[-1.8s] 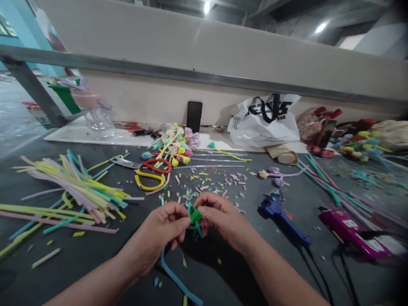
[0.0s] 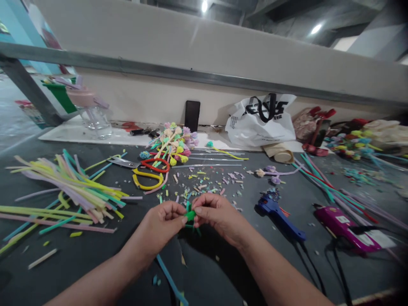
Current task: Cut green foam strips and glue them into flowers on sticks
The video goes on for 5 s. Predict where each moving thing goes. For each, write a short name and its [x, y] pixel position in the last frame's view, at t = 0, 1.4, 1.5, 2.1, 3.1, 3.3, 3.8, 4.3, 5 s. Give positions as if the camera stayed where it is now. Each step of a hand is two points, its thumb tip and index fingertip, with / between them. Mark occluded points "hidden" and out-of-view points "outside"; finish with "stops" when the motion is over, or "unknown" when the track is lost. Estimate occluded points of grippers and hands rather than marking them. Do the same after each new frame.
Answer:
green flower on blue stem: [190, 217] [184, 202] [185, 202] [188, 208] stops
blue hot glue gun: [279, 216] [279, 216] [279, 216] [279, 216] [274, 211] [279, 208] [248, 247] [233, 246] [231, 248]
left hand: [189, 219]/[188, 218] [181, 208]/[176, 214] [181, 208]/[177, 215] [186, 214]/[181, 216] stops
right hand: [195, 210]/[197, 210] [204, 212]/[198, 213] [202, 215]/[198, 216] [206, 202]/[206, 206] [282, 220]/[283, 198] [283, 214]/[287, 196] [254, 270]/[232, 254] [238, 275]/[221, 263] [236, 270]/[224, 261]

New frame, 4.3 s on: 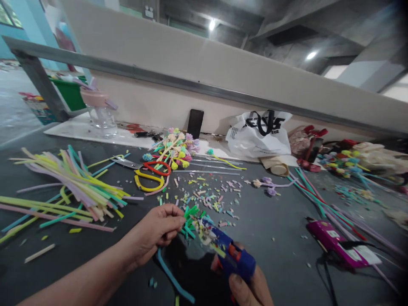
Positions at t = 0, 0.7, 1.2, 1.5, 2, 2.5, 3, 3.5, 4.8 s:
green flower on blue stem: [190, 213] [190, 214] [188, 213] [188, 210] [188, 210] [188, 210] [191, 213] [191, 215] [191, 226]
blue hot glue gun: [231, 251] [229, 252] [262, 223] [262, 217] [265, 221] stops
short green strip: hidden hidden hidden hidden hidden hidden hidden [207, 205] [195, 226]
left hand: [189, 219]/[183, 221] [188, 218]/[182, 222] [187, 218]/[180, 219] [185, 217]/[179, 218] [185, 216]/[179, 218] [185, 216]/[180, 218] [187, 218]/[184, 221] [189, 220]/[185, 227] [191, 227]/[185, 230]
right hand: [235, 278]/[218, 267] [233, 273]/[220, 266] [258, 234]/[263, 223] [260, 219]/[267, 211] [203, 225]/[197, 226] [203, 223]/[198, 222] [197, 226]/[195, 228] [209, 207]/[209, 208] [201, 224]/[198, 227]

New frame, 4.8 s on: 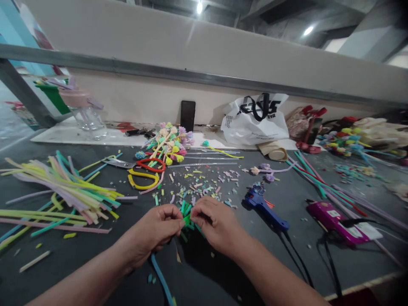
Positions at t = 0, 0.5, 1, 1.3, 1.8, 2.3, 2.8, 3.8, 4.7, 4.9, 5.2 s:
green flower on blue stem: [187, 220] [188, 220] [189, 222] [188, 220] [189, 214] [193, 223] [195, 211] [186, 222] stops
left hand: [187, 220]/[180, 225] [186, 220]/[181, 225] [186, 223]/[182, 229] [185, 221]/[181, 227] [178, 228]/[185, 228] [183, 235]/[195, 228] [160, 214]/[176, 198] [184, 219]/[183, 229] [183, 228]/[190, 228] [182, 227]/[186, 231] [181, 225]/[186, 232]
right hand: [197, 216]/[193, 220] [193, 217]/[195, 214] [194, 220]/[194, 213] [194, 219]/[192, 207] [197, 210]/[193, 204] [196, 220]/[199, 214] [209, 212]/[207, 207] [194, 225]/[189, 216] [191, 225]/[192, 219] [193, 225]/[191, 219] [195, 227]/[192, 220]

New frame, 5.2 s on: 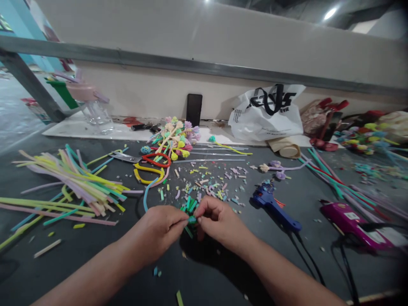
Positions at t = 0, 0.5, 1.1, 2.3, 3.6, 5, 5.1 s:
green flower on blue stem: [191, 221] [189, 225] [191, 223] [189, 233] [185, 206] [188, 206] [189, 204]
blue hot glue gun: [273, 207] [273, 207] [273, 207] [273, 207] [273, 207] [304, 191] [318, 208]
left hand: [187, 222]/[191, 229] [186, 225]/[187, 237] [174, 225]/[188, 226] [192, 228]/[185, 246] [184, 204]/[178, 215] [186, 206]/[181, 217] [186, 206]/[181, 216]
right hand: [201, 224]/[198, 217] [204, 229]/[198, 231] [206, 225]/[205, 223] [203, 234]/[198, 239] [204, 195]/[199, 194] [289, 202]/[291, 190] [284, 206]/[278, 198]

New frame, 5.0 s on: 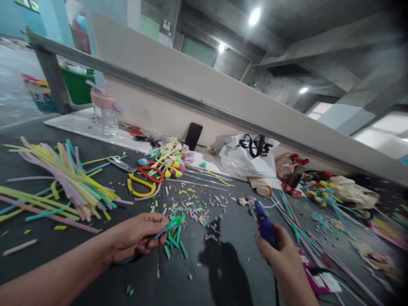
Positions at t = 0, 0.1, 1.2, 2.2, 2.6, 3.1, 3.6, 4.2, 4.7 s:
green flower on blue stem: [173, 224] [174, 223] [173, 219] [172, 220] [170, 218] [168, 213] [169, 215] [171, 222] [172, 226]
blue hot glue gun: [265, 227] [271, 243] [193, 265] [237, 243] [243, 240] [243, 246] stops
short green strip: hidden hidden hidden hidden hidden hidden [181, 213] [178, 224] [175, 227]
left hand: [171, 223]/[164, 233] [171, 223]/[164, 233] [172, 220]/[167, 229] [170, 220]/[165, 231] [170, 218]/[163, 228] [167, 213]/[161, 224] [167, 214]/[162, 225] [170, 221]/[167, 229] [171, 225]/[167, 233]
right hand: [253, 234]/[257, 225] [248, 237]/[246, 229] [188, 275]/[188, 273] [230, 250]/[237, 251] [243, 246]/[247, 234] [192, 247]/[186, 249] [187, 217]/[181, 219] [185, 222]/[183, 226] [184, 224]/[179, 229]

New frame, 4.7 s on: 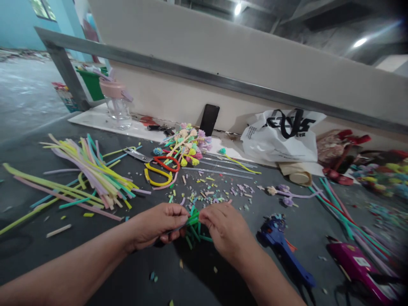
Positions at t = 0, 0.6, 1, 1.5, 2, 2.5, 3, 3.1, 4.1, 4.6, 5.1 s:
green flower on blue stem: [193, 218] [192, 221] [191, 222] [196, 222] [194, 224] [194, 223] [193, 224] [193, 224] [188, 204] [187, 208] [177, 214]
left hand: [192, 218]/[188, 225] [192, 219]/[185, 228] [193, 219]/[183, 230] [190, 225]/[185, 231] [193, 225]/[189, 231] [194, 222]/[188, 231] [193, 224]/[187, 231] [193, 225]/[187, 231] [185, 211]/[186, 212] [185, 218]/[190, 218] [178, 209]/[178, 221]
right hand: [206, 217]/[201, 222] [204, 219]/[199, 223] [204, 221]/[199, 227] [207, 216]/[202, 215] [202, 223]/[197, 222] [201, 221]/[198, 223] [201, 223]/[198, 224] [201, 223]/[197, 224] [201, 215]/[197, 217] [211, 205]/[202, 207] [214, 203]/[205, 204]

